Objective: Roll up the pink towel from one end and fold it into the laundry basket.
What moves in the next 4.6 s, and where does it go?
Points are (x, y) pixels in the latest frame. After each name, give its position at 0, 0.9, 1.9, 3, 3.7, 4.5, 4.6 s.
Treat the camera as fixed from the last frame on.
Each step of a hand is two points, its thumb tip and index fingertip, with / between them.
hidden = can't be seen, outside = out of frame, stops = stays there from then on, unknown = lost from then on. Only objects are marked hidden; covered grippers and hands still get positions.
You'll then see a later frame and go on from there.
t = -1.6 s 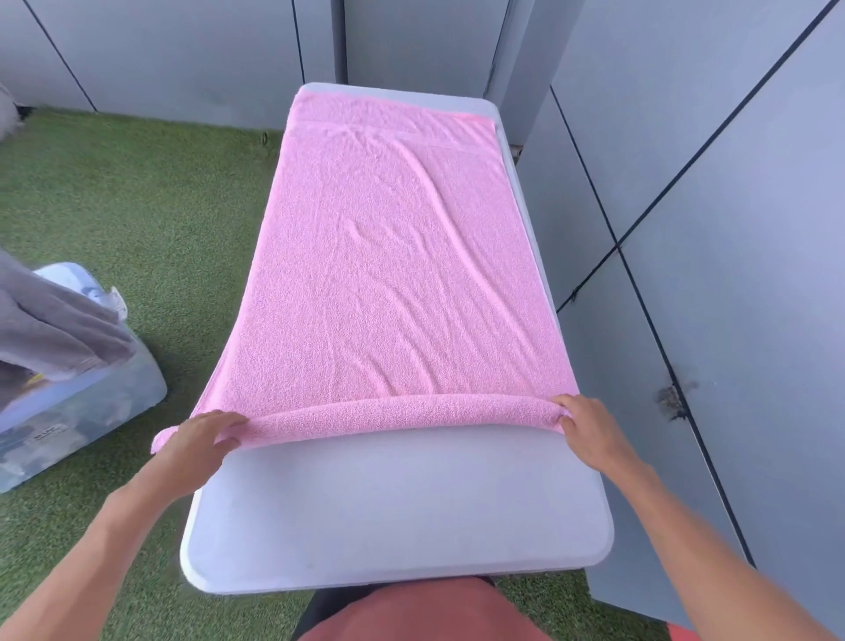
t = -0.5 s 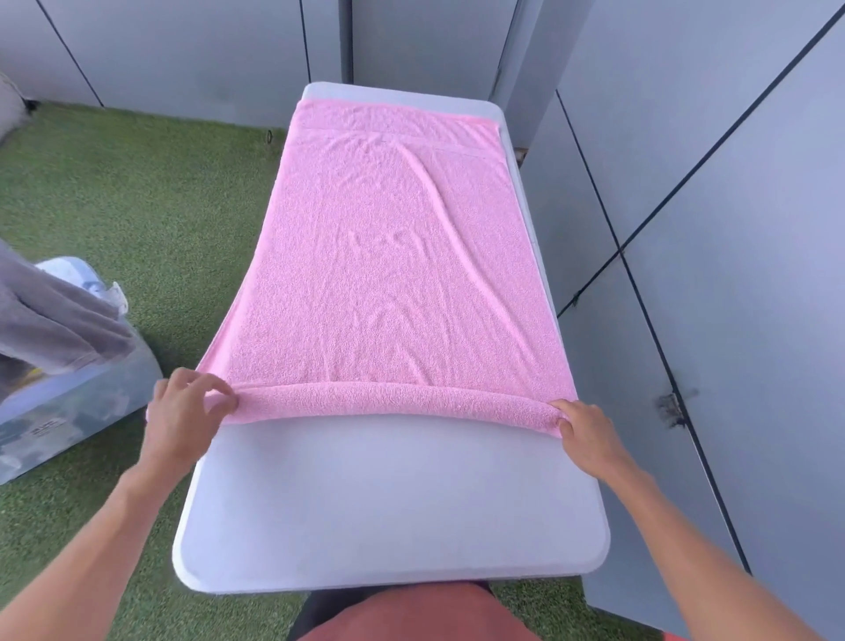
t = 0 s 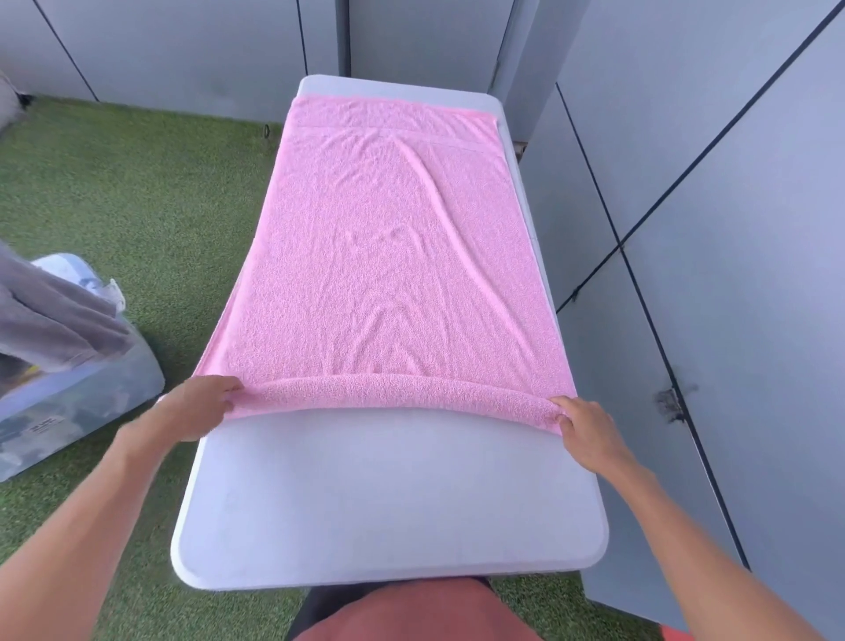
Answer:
pink towel: (393, 268) (391, 280) (392, 282) (392, 287) stops
left hand: (224, 402)/(236, 387) (227, 403)/(243, 391) (229, 426)/(237, 401) (231, 417)/(241, 396) (248, 428)/(246, 387) (256, 435)/(241, 402) (237, 438)/(239, 404)
right hand: (567, 419)/(551, 402) (560, 415)/(553, 410) (544, 413)/(541, 400) (543, 416)/(536, 395) (540, 409)/(534, 375) (527, 406)/(525, 374) (540, 389)/(527, 367)

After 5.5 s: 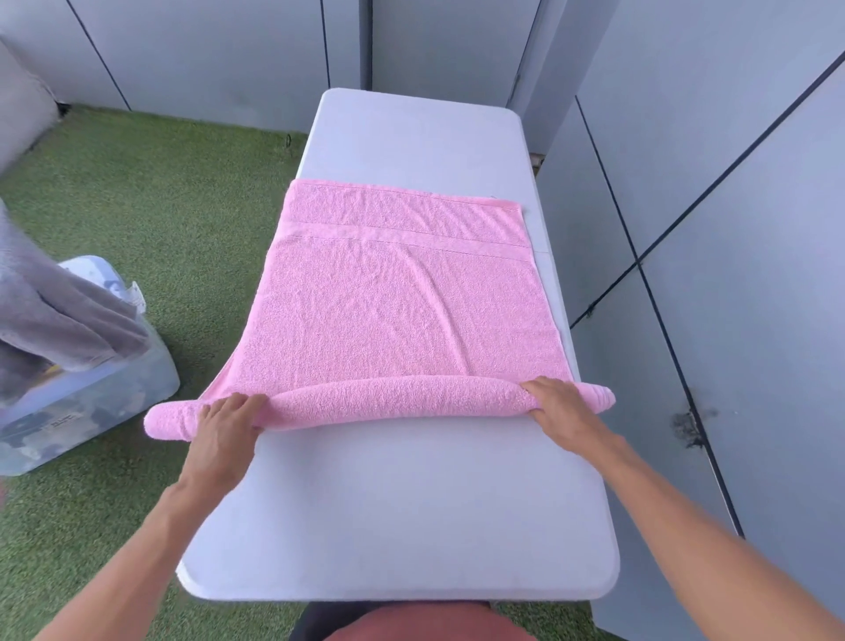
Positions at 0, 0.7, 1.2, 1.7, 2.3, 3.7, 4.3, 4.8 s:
pink towel: (400, 317) (398, 322) (395, 320) (394, 346) (394, 348) (417, 327) (458, 354) (499, 361)
left hand: (250, 440)/(258, 407) (245, 445)/(252, 411) (257, 431)/(251, 394) (252, 425)/(257, 400) (266, 429)/(268, 402) (501, 298)/(501, 271) (520, 259)/(523, 248) (564, 253)/(563, 263)
right hand: (533, 412)/(523, 390) (532, 411)/(522, 383) (511, 404)/(516, 370) (530, 415)/(523, 404) (509, 409)/(512, 385) (510, 335)/(525, 308) (540, 339)/(545, 318) (577, 347)/(576, 325)

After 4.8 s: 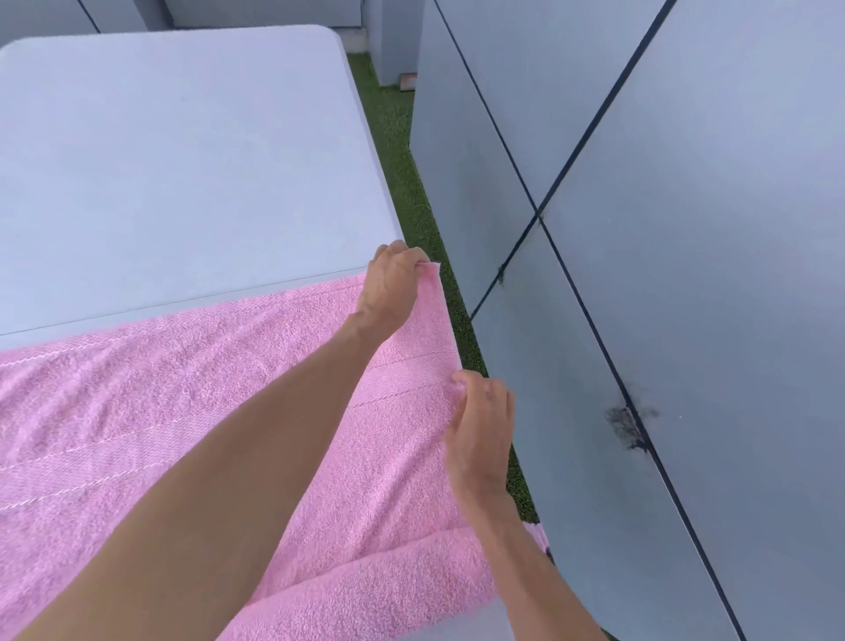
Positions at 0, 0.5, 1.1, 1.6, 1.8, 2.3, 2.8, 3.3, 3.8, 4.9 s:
pink towel: (350, 469) (212, 531) (131, 604) (111, 628) (139, 587) (120, 628) outside (155, 629) (155, 638) outside
left hand: (417, 262)/(423, 273) (232, 487)/(247, 458) outside outside outside outside outside outside outside outside
right hand: (461, 407)/(454, 373) (394, 475)/(400, 447) outside/(401, 590) (427, 619)/(416, 565) outside/(390, 564) (401, 612)/(394, 560) outside/(392, 572) (374, 630)/(367, 565) (381, 633)/(378, 563) (392, 626)/(386, 574)

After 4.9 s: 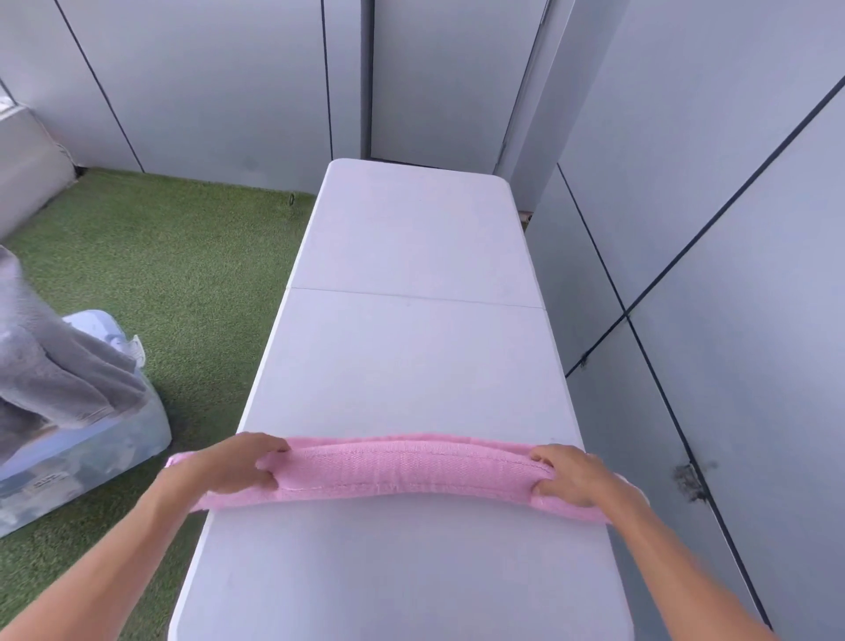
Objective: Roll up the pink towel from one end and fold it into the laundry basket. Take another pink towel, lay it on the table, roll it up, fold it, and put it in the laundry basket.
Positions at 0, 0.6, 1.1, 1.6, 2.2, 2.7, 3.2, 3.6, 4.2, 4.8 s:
pink towel: (409, 467) (403, 430) (419, 477) (434, 489) (411, 477) (44, 504) outside outside outside outside
left hand: (276, 478)/(290, 443) (281, 453)/(267, 435) (417, 509)/(389, 524) (440, 526)/(417, 535) (417, 513)/(391, 547) outside outside outside outside outside
right hand: (534, 485)/(530, 462) (531, 456)/(541, 443) (447, 482)/(462, 496) (436, 558)/(484, 484) (411, 559)/(458, 484) (26, 554)/(98, 457) outside outside outside outside

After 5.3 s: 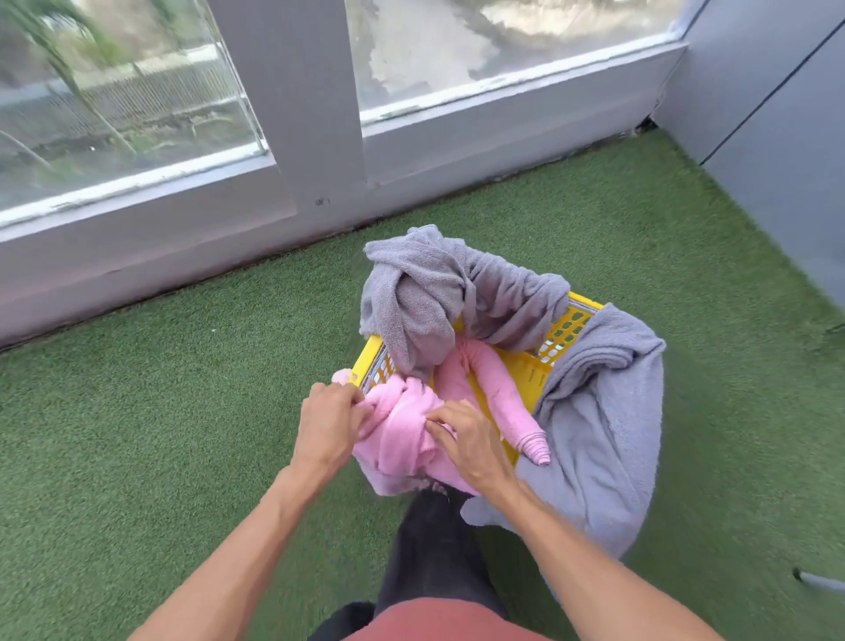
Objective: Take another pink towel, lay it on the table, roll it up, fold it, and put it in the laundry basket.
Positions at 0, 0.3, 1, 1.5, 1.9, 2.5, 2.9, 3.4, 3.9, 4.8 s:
pink towel: (400, 434) (391, 480) outside outside outside outside outside outside outside outside
left hand: (365, 403)/(361, 411) (379, 461)/(369, 461) outside unknown
right hand: (426, 421)/(428, 425) (431, 507)/(431, 497) outside unknown

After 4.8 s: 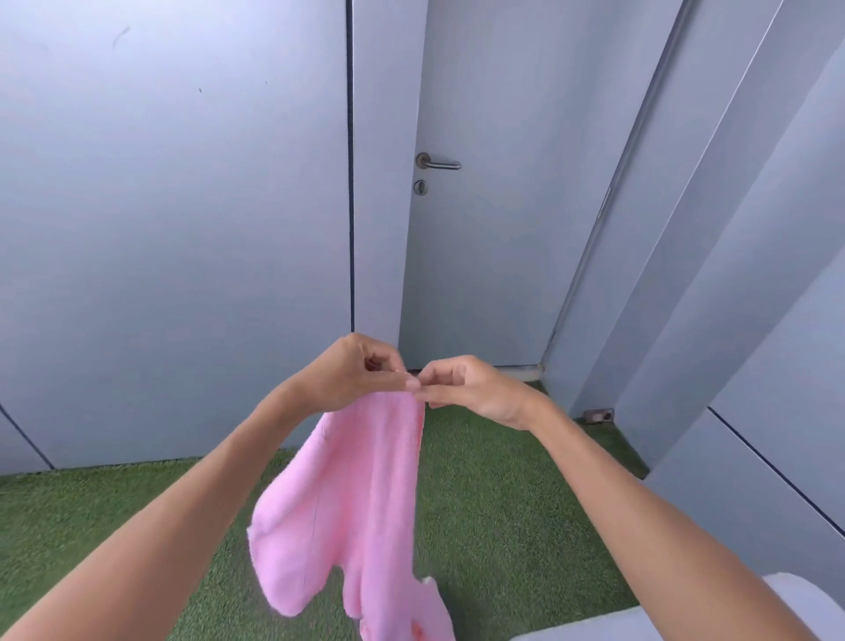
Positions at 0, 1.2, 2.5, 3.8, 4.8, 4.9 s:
pink towel: (359, 502) (356, 509) (391, 518) (590, 587) outside outside
left hand: (418, 384)/(401, 391) (343, 353)/(336, 366) (400, 390)/(392, 397) (492, 583)/(502, 588) outside outside
right hand: (413, 394)/(407, 397) (409, 378)/(407, 381) (427, 424)/(435, 432) (769, 536)/(786, 553) outside outside

